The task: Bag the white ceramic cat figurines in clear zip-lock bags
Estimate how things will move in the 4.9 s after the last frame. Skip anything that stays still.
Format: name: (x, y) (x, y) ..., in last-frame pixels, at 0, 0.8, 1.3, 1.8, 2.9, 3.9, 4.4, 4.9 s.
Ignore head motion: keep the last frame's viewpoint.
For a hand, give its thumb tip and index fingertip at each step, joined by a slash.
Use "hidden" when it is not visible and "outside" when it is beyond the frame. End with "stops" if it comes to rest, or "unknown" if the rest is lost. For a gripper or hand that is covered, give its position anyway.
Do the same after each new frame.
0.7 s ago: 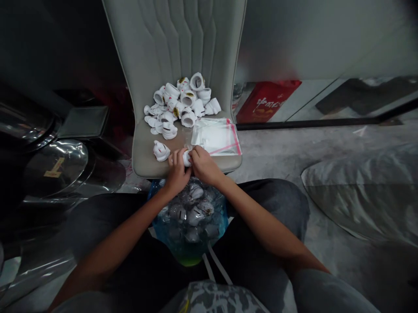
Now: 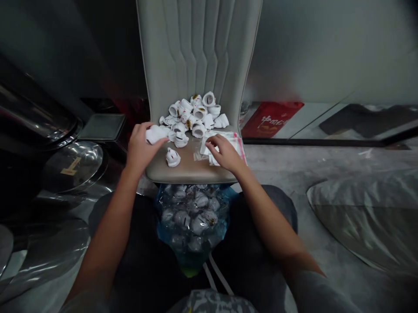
white ceramic cat figurine: (155, 134) (166, 136) (163, 141) (161, 145) stops
white ceramic cat figurine: (181, 139) (182, 140) (173, 135) (183, 149) (198, 159) (197, 163) (194, 164) (197, 158)
left hand: (166, 140)/(154, 125) (177, 139)/(172, 125) (168, 127)/(169, 121) (177, 136)/(194, 139) (193, 149)/(201, 154) (196, 153)/(202, 155) (194, 155)/(198, 158) (198, 150)/(194, 153)
right hand: (205, 143)/(205, 146) (183, 138)/(185, 140) (184, 132)/(182, 132) unknown

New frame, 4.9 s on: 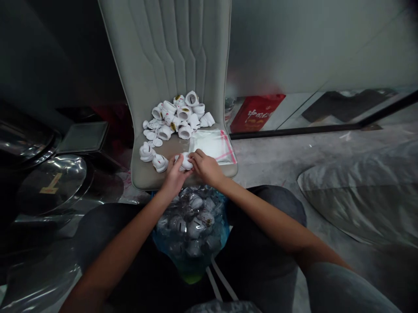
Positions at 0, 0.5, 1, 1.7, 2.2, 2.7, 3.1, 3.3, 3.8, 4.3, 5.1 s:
white ceramic cat figurine: (185, 162) (177, 140) (173, 149) stops
white ceramic cat figurine: (185, 131) (185, 131) (185, 134) (177, 141) (134, 127) (132, 125) (192, 152) (197, 159) (189, 165) stops
left hand: (184, 154)/(182, 157) (187, 147)/(175, 131) (176, 149)/(177, 140) (176, 149)/(176, 132) (141, 134)/(130, 124) (141, 131)/(130, 121) (199, 161)/(191, 148) (205, 168)/(196, 155) (196, 172)/(186, 158) (195, 167)/(189, 152) (192, 171)/(189, 154)
right hand: (189, 160)/(187, 158) (186, 140)/(183, 149) (190, 133)/(190, 130) (180, 135)/(183, 144) (157, 134)/(155, 135) (150, 137)/(150, 138) (208, 152)/(208, 152) (205, 157)/(206, 157) (206, 151)/(207, 153) (192, 160)/(191, 161) (192, 162)/(193, 162)

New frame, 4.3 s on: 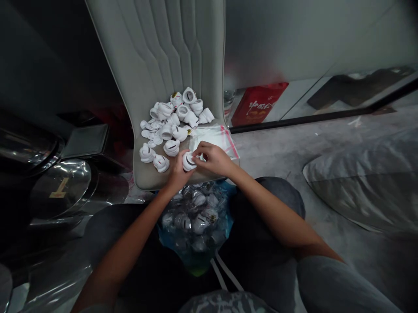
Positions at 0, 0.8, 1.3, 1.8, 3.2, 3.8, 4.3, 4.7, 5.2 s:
white ceramic cat figurine: (172, 148) (172, 148) (172, 148) (172, 148) (172, 148) (172, 148) (172, 148) (175, 155) (178, 137)
white ceramic cat figurine: (189, 161) (190, 162) (192, 162) (189, 164) (163, 132) (162, 146) stops
left hand: (197, 166)/(189, 151) (193, 169)/(189, 152) (195, 169)/(192, 153) (198, 173)/(193, 155) (166, 141)/(164, 130) unknown
right hand: (193, 159)/(192, 159) (193, 161)/(194, 160) (195, 162)/(192, 158) (193, 166)/(189, 165) (194, 124)/(188, 119) (207, 127)/(201, 121) (194, 133)/(188, 125) (172, 161)/(167, 150) (178, 130)/(179, 136)

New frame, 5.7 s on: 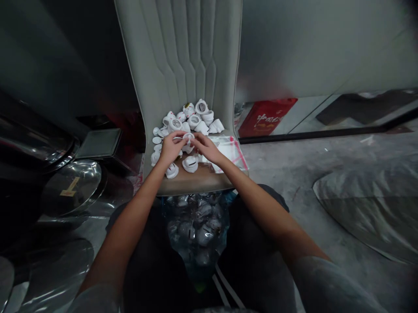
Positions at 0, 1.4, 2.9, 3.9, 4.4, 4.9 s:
white ceramic cat figurine: (188, 142) (196, 154) (195, 160) (194, 162) (192, 162) (196, 166)
left hand: (189, 138)/(188, 135) (202, 162)/(192, 145) (196, 165)/(196, 150) (196, 164)/(195, 154) (195, 165)/(193, 154) (193, 171)/(199, 155)
right hand: (189, 139)/(187, 140) (215, 139)/(211, 142) (203, 153)/(203, 154) (198, 161)/(202, 165) (198, 160)/(196, 164) (199, 165)/(197, 166)

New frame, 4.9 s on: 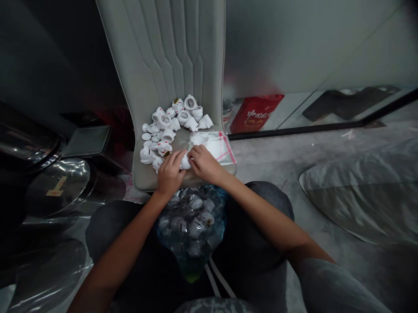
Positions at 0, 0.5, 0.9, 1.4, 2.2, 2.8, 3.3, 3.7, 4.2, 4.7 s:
white ceramic cat figurine: (185, 161) (184, 162) (183, 161) (187, 161) (188, 162) (185, 155) (183, 156) (186, 158) (177, 127) (179, 139)
left hand: (182, 166)/(187, 150) (185, 166)/(187, 150) (188, 168)/(187, 149) (183, 167)/(192, 151) (187, 168)/(190, 151) (194, 162)/(187, 145) (187, 158)/(183, 147) (187, 162)/(188, 146) (184, 143)/(179, 123) (183, 144)/(185, 133)
right hand: (188, 160)/(185, 161) (190, 161)/(187, 162) (190, 160)/(187, 161) (193, 161)/(191, 163) (195, 163)/(191, 162) (190, 156)/(190, 150) (186, 154)/(182, 154) (192, 155)/(188, 157) (204, 133)/(202, 134) (190, 127)/(188, 130)

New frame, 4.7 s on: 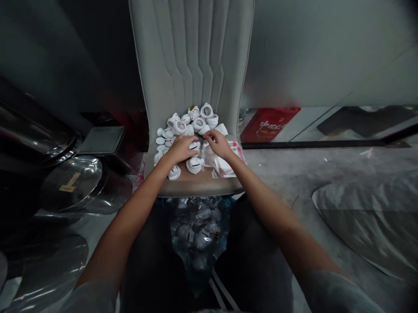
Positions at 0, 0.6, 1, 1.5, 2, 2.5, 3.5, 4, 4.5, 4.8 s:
white ceramic cat figurine: hidden (179, 142) (191, 133) (195, 156) (199, 162) (199, 160) (201, 158) stops
left hand: (196, 151)/(199, 140) (166, 151)/(164, 148) (163, 148)/(165, 145) (184, 151)/(186, 149) (208, 164)/(206, 154) (205, 162)/(202, 151) (208, 164)/(204, 151) (209, 166)/(206, 150) (211, 170)/(205, 152) (211, 171)/(205, 152)
right hand: (205, 135)/(202, 138) (182, 142)/(183, 137) (194, 130)/(191, 128) (200, 152)/(197, 151) (204, 153)/(198, 155) (197, 165)/(202, 159) (213, 150)/(210, 150) (213, 150)/(204, 149) (212, 152)/(209, 152) (211, 152)/(209, 151)

